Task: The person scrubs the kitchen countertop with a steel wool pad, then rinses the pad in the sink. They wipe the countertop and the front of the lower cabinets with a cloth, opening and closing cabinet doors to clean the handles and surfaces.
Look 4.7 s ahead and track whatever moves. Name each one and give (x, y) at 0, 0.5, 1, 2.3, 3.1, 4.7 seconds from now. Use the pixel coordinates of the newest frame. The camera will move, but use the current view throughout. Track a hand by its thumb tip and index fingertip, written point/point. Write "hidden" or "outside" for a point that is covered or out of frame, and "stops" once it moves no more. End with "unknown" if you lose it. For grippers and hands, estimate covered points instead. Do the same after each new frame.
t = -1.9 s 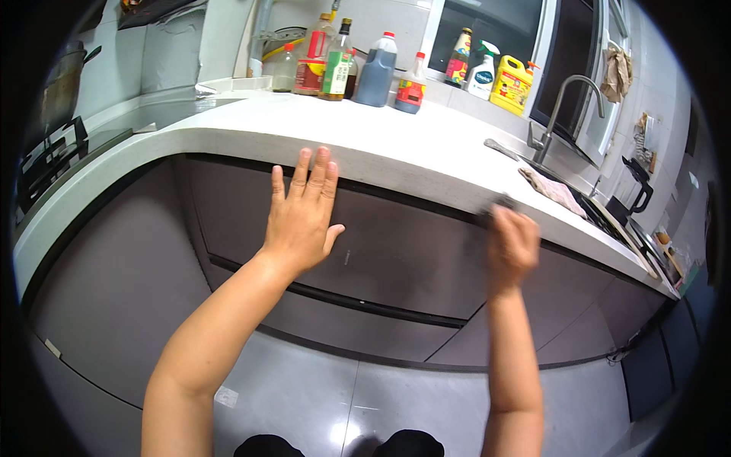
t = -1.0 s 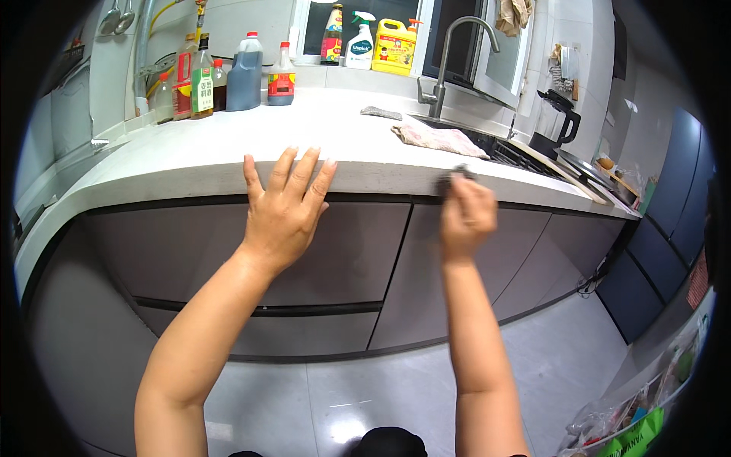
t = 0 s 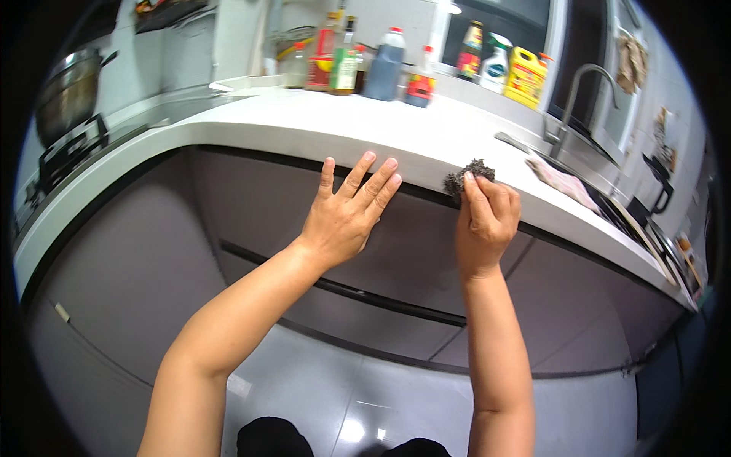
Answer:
steel wool pad: (468, 181) (351, 152) (287, 139) (184, 133) (113, 175) (138, 145)
left hand: (372, 213)/(395, 177) (288, 212)/(289, 160) (244, 210)/(237, 159) (160, 204)/(145, 158) (96, 254)/(89, 201) (71, 227)/(62, 197)
right hand: (468, 186)/(468, 176) (357, 167)/(349, 152) (292, 156)/(284, 143) (188, 147)/(184, 137) (115, 178)/(111, 171) (149, 142)/(144, 138)

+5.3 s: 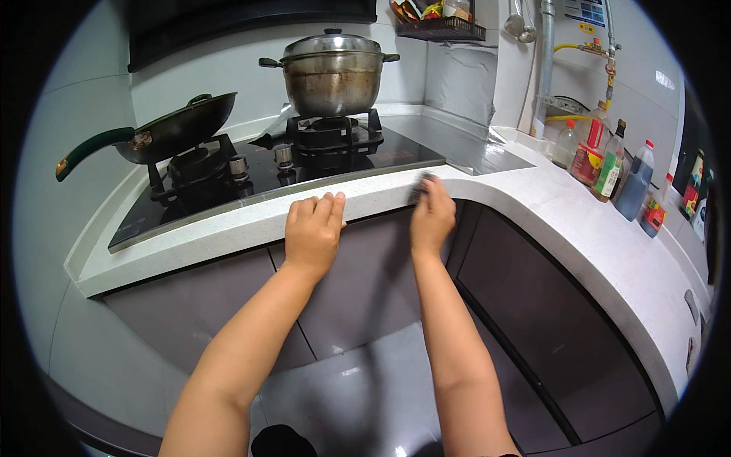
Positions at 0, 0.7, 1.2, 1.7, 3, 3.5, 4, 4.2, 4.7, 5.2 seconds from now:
steel wool pad: (424, 187) (300, 215) (290, 225) (311, 228) (229, 242) (172, 265) (131, 268) (102, 272) (99, 282) (105, 268)
left hand: (341, 223)/(342, 194) (220, 257)/(212, 224) (208, 260)/(200, 229) (210, 260)/(201, 230) (147, 279)/(136, 260) (126, 298)/(108, 280) (130, 311)/(111, 290) stops
right hand: (417, 198)/(416, 185) (311, 225)/(304, 212) (290, 237)/(281, 226) (305, 234)/(301, 222) (233, 256)/(218, 247) (178, 276)/(167, 266) (138, 286)/(128, 274) (116, 291)/(105, 280) (114, 300)/(105, 290) (117, 289)/(110, 278)

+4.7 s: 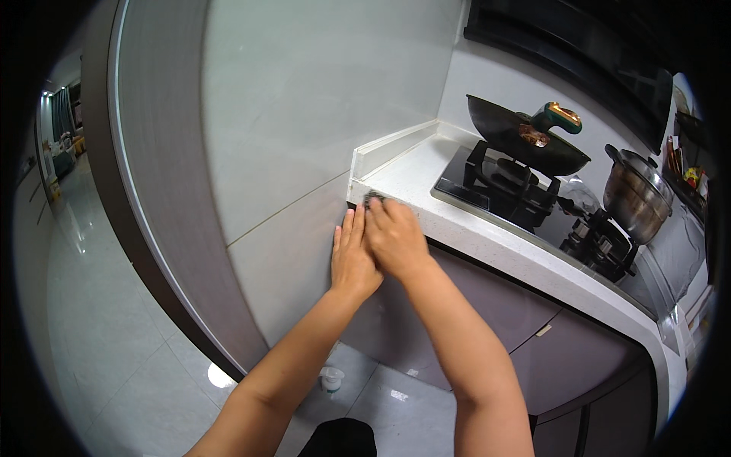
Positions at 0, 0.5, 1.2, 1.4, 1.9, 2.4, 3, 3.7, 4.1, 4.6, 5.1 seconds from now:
steel wool pad: (373, 200) (405, 199) (402, 217) (454, 244) (515, 267) (561, 288) (574, 300) (608, 317) (595, 314) (621, 331) (630, 334)
left hand: (378, 253)/(366, 214) (382, 251)/(374, 214) (380, 260)/(380, 225) (393, 271)/(395, 246) (439, 277)/(447, 250) (462, 277)/(475, 242) (517, 305)/(534, 279) (554, 311)/(568, 293) (580, 311)/(594, 295) (586, 312)/(599, 297) (596, 317)/(611, 302)
right hand: (379, 230)/(376, 213) (402, 228)/(403, 212) (405, 246)/(403, 228) (451, 265)/(450, 252) (504, 283)/(505, 269) (553, 299)/(556, 286) (566, 318)/(573, 301) (597, 325)/(605, 314) (592, 327)/(600, 317) (614, 337)/(623, 328) (623, 340)/(631, 332)

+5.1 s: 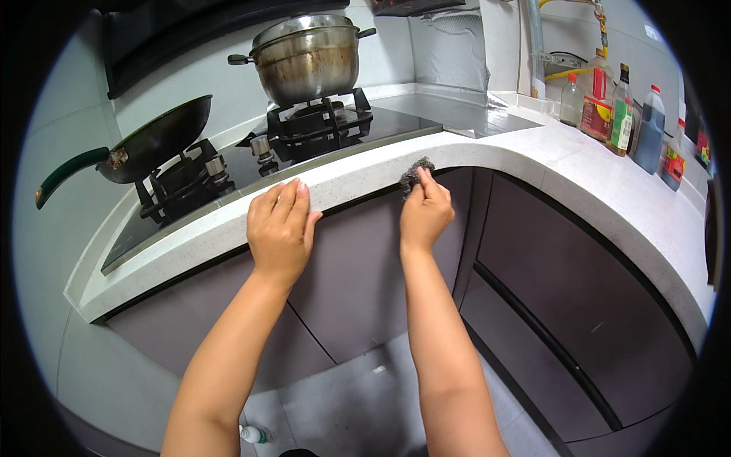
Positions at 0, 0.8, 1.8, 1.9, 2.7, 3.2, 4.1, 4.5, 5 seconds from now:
steel wool pad: (416, 175) (412, 174) (394, 182) (404, 177) (423, 172) (371, 187) (419, 162) (403, 170) (445, 154)
right hand: (413, 187)/(413, 172) (411, 184)/(410, 170) (407, 183)/(403, 174) (410, 182)/(406, 173) (427, 176)/(427, 168) (375, 191)/(371, 183) (419, 172)/(420, 153) (405, 180)/(402, 163) (444, 162)/(440, 149)

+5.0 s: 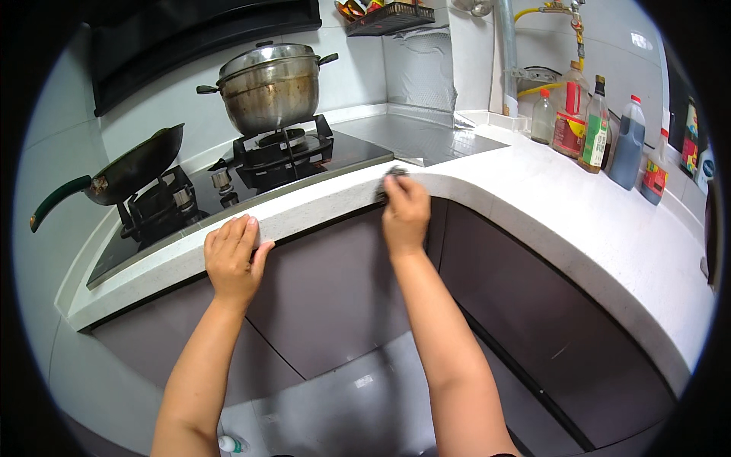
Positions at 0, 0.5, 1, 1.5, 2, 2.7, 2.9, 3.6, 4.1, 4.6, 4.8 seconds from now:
steel wool pad: (393, 183) (452, 180) (516, 206) (587, 269) (557, 261) (555, 265) (585, 298) (605, 311) (633, 347) (650, 361) (635, 349)
left hand: (268, 244)/(253, 219) (307, 233)/(305, 202) (485, 226)/(492, 191) (488, 220)/(493, 189) (497, 224)/(506, 195) (501, 225)/(510, 196) (498, 226)/(506, 198) (494, 224)/(502, 195) (588, 302)/(602, 271) (621, 330)/(645, 305) (608, 314)/(636, 292)
right hand: (392, 191)/(388, 179) (445, 199)/(447, 197) (507, 230)/(512, 219) (580, 295)/(581, 276) (551, 279)/(557, 276) (551, 287)/(551, 274) (584, 314)/(580, 304) (605, 336)/(603, 320) (629, 366)/(632, 351) (639, 384)/(645, 371) (626, 371)/(632, 359)

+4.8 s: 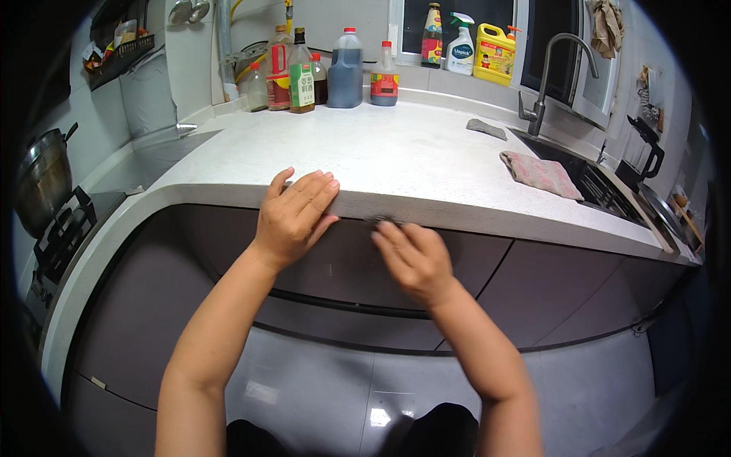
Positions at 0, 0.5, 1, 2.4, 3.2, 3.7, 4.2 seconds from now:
steel wool pad: (383, 224) (421, 232) (405, 227) (582, 241) (595, 243) (610, 249) (613, 257)
left hand: (330, 214)/(336, 183) (338, 216)/(340, 184) (337, 215)/(338, 185) (515, 236)/(533, 209) (551, 241)/(568, 218) (559, 243)/(577, 219) (597, 248)/(613, 234)
right hand: (390, 246)/(384, 234) (426, 248)/(419, 239) (411, 249)/(403, 236) (582, 254)/(586, 238) (597, 254)/(602, 242) (610, 257)/(617, 246) (611, 265)/(617, 256)

